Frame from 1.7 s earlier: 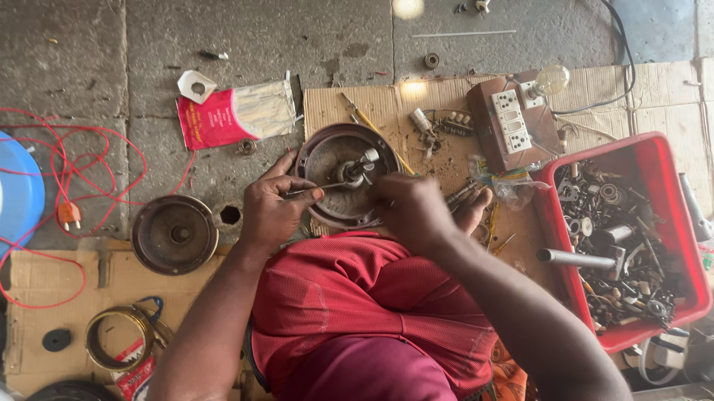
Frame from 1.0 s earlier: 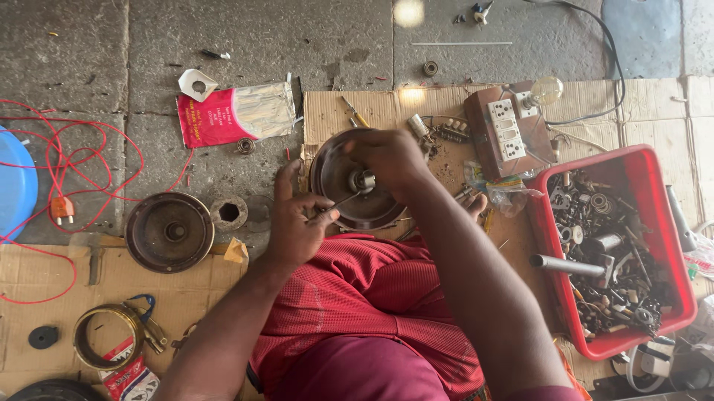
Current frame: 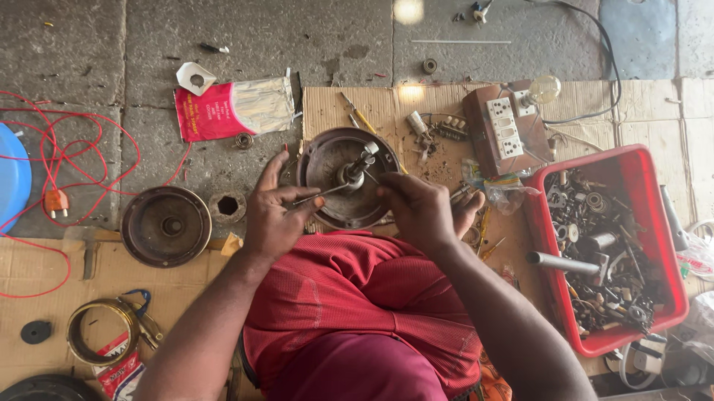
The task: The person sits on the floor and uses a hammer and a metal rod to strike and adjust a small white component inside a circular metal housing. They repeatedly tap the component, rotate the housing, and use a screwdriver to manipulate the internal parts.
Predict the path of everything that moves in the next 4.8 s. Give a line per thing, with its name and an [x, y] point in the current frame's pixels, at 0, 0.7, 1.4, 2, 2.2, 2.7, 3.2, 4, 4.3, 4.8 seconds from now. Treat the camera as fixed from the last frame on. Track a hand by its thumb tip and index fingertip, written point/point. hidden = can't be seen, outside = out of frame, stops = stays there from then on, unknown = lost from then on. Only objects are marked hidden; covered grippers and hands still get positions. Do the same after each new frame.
round metal fan housing with shaft and white fitting: [348, 178] [359, 170] [343, 176] [343, 184] [346, 184] [350, 182] [355, 190] [360, 183] stops
thin metal rod: [320, 194] [336, 195] [304, 196] [323, 199] [318, 199] [321, 206] [350, 159] [384, 177] [373, 202] [365, 208]
left hand: [323, 202]/[318, 194] [335, 208]/[333, 197] [314, 202]/[312, 191] [312, 211]/[312, 203] [308, 210]/[309, 203] [322, 216]/[324, 203] [345, 142]/[325, 132] [371, 180]/[359, 164] [372, 173]/[356, 167] [383, 168]/[366, 165]
right hand: [382, 192]/[383, 177] [386, 131]/[380, 128] [319, 215]/[324, 198] [364, 199]/[392, 167] [384, 194]/[384, 182] [392, 149]/[378, 150] [361, 153]/[356, 151] [400, 194]/[398, 177] [378, 232]/[379, 216] [365, 228]/[364, 213]

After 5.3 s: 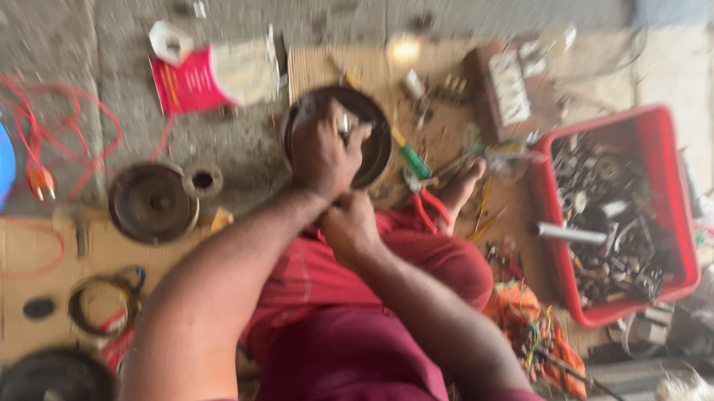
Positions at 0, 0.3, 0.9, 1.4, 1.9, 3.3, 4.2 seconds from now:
round metal fan housing with shaft and white fitting: [338, 139] [321, 149] [325, 146] [324, 147] [323, 144] [335, 186] [316, 176]
left hand: [366, 126]/[345, 121] [346, 151]/[322, 111] [328, 184]/[260, 130] [328, 181]/[260, 136] [333, 180]/[258, 145] [316, 223]/[287, 144] [306, 197]/[254, 125]
right hand: [315, 206]/[311, 206] [348, 189]/[343, 177] [364, 139]/[349, 132] [359, 135]/[346, 131] [356, 130]/[340, 124] [308, 205]/[315, 184] [351, 149]/[323, 150]

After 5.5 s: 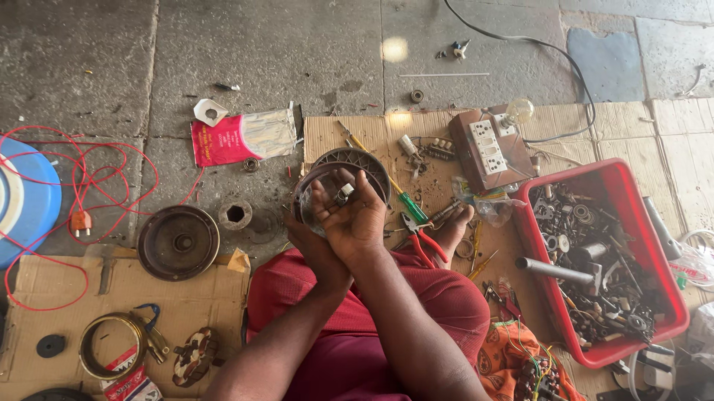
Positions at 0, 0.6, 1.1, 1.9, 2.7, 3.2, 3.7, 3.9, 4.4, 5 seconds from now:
round metal fan housing with shaft and white fitting: [340, 200] [343, 201] [341, 198] [342, 192] [348, 184] [350, 182] [344, 188] [343, 187] [341, 188] [339, 191]
left hand: [291, 221]/[301, 207] [330, 219]/[290, 204] [324, 227]/[287, 173] [326, 213]/[298, 157] [355, 213]/[324, 145] [344, 190]/[343, 181] [333, 197]/[336, 189] stops
right hand: [363, 175]/[342, 175] [314, 200]/[344, 194] [322, 205]/[348, 196] [318, 190]/[336, 162] [416, 242]/[429, 233] [370, 238]/[372, 231] [388, 240]/[379, 230] [419, 235]/[421, 220] [415, 166]/[425, 152] [391, 165]/[409, 149]

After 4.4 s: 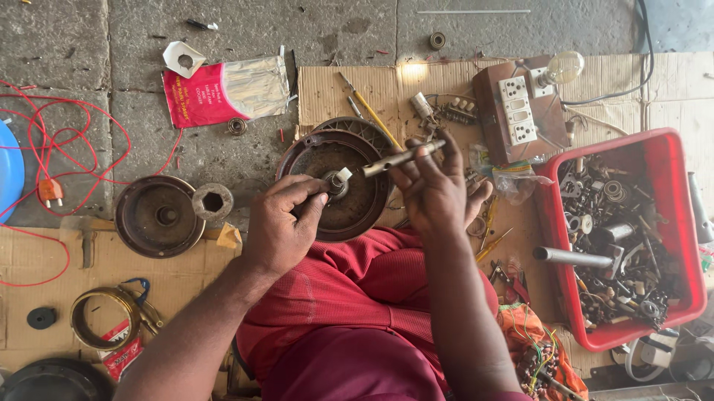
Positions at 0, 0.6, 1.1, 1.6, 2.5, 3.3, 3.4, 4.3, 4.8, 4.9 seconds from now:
round metal fan housing with shaft and white fitting: [334, 185] [331, 187] [333, 190] [332, 181] [340, 167] [345, 144] [345, 139] [335, 152] stops
thin metal rod: hidden hidden [323, 209] [321, 200] hidden hidden hidden hidden [352, 206] [354, 195]
tubular metal socket spanner: [404, 157] [387, 155] [366, 144] [356, 116] [301, 137] [267, 156] [269, 158] [299, 198] [313, 204] [316, 205]
left hand: [324, 195]/[326, 186] [322, 197]/[329, 187] [338, 213]/[295, 139] [313, 200]/[294, 132] [343, 184]/[319, 148] [351, 177]/[311, 133] [350, 172]/[308, 126] [351, 169]/[281, 120] [362, 178]/[276, 135] [363, 178]/[274, 139]
right hand: [427, 151]/[441, 130] [397, 150]/[421, 125] [366, 113]/[364, 115] [327, 121]/[344, 109] [233, 145]/[282, 104] [215, 217]/[232, 138] [219, 225]/[230, 143] [255, 255]/[257, 235] [280, 242]/[279, 223] [296, 240]/[297, 200]

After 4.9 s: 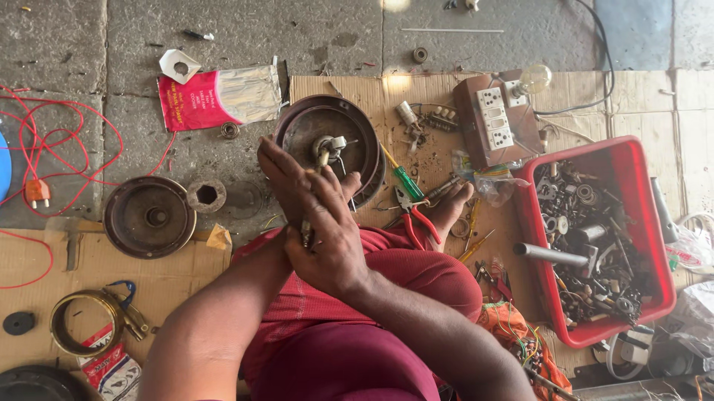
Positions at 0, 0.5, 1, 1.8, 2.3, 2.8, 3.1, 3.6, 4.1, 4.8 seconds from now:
round metal fan housing with shaft and white fitting: [327, 149] [326, 156] [319, 166] [316, 255] [318, 257] [321, 260] [316, 249] [332, 239] [338, 274] [354, 277]
thin metal rod: [348, 192] [363, 172] hidden hidden hidden hidden hidden hidden hidden hidden
tubular metal socket spanner: [315, 195] [335, 198] [347, 197] [389, 275] [383, 272] [377, 268] [370, 257] [396, 249] [381, 270] [384, 262]
left hand: [357, 176]/[274, 139] [331, 221]/[336, 203] [365, 204]/[369, 159] [363, 267]/[365, 261] [371, 277]/[374, 271] [384, 307]/[388, 301] [392, 286]/[391, 284] [402, 288]/[396, 286] [406, 308]/[410, 300] [416, 313]/[418, 308]
right hand: [296, 229]/[297, 190] [335, 222]/[332, 188] [353, 210]/[351, 179] [389, 267]/[378, 260] [383, 292]/[375, 290] [393, 289]/[380, 267] [397, 280]/[386, 255] [420, 274]/[410, 246] [393, 284]/[385, 275] [390, 274]/[392, 262]

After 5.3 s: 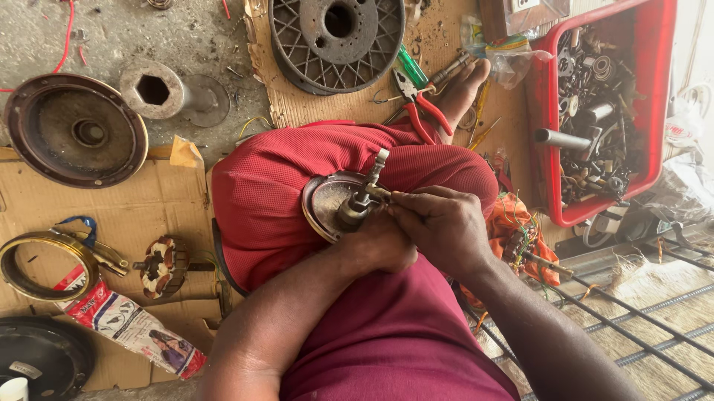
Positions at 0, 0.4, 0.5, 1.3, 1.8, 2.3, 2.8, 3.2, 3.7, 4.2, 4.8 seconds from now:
round metal fan housing with shaft and white fitting: [338, 207] [338, 207] [339, 207] [337, 209] [319, 187] [343, 199] [352, 210] [359, 220] [351, 231] [343, 230] [405, 52]
thin metal rod: hidden hidden hidden hidden hidden hidden hidden [400, 211] [395, 213] [390, 215] [432, 86]
tubular metal socket spanner: [383, 195] [384, 195] [384, 194] [387, 195] [377, 167] [378, 182] [381, 188] [392, 188] [399, 190] [406, 192] [490, 108]
left hand: [408, 245]/[405, 244] [403, 242]/[404, 239] [404, 243]/[403, 240] [404, 239]/[409, 227] [396, 218]/[395, 205] [391, 218]/[387, 201] [353, 191]/[341, 142] [388, 200]/[361, 128] [401, 214]/[375, 193] [400, 210]/[352, 197] [455, 111]/[426, 81]
right hand: [395, 210]/[394, 193] [395, 209]/[398, 193] [397, 208]/[399, 193] [410, 205]/[412, 190] [393, 176]/[397, 165] [389, 170]/[389, 178] [391, 197]/[391, 188] [408, 166]/[408, 167] [416, 160]/[400, 155] [379, 223]/[374, 221] [426, 117]/[431, 78]

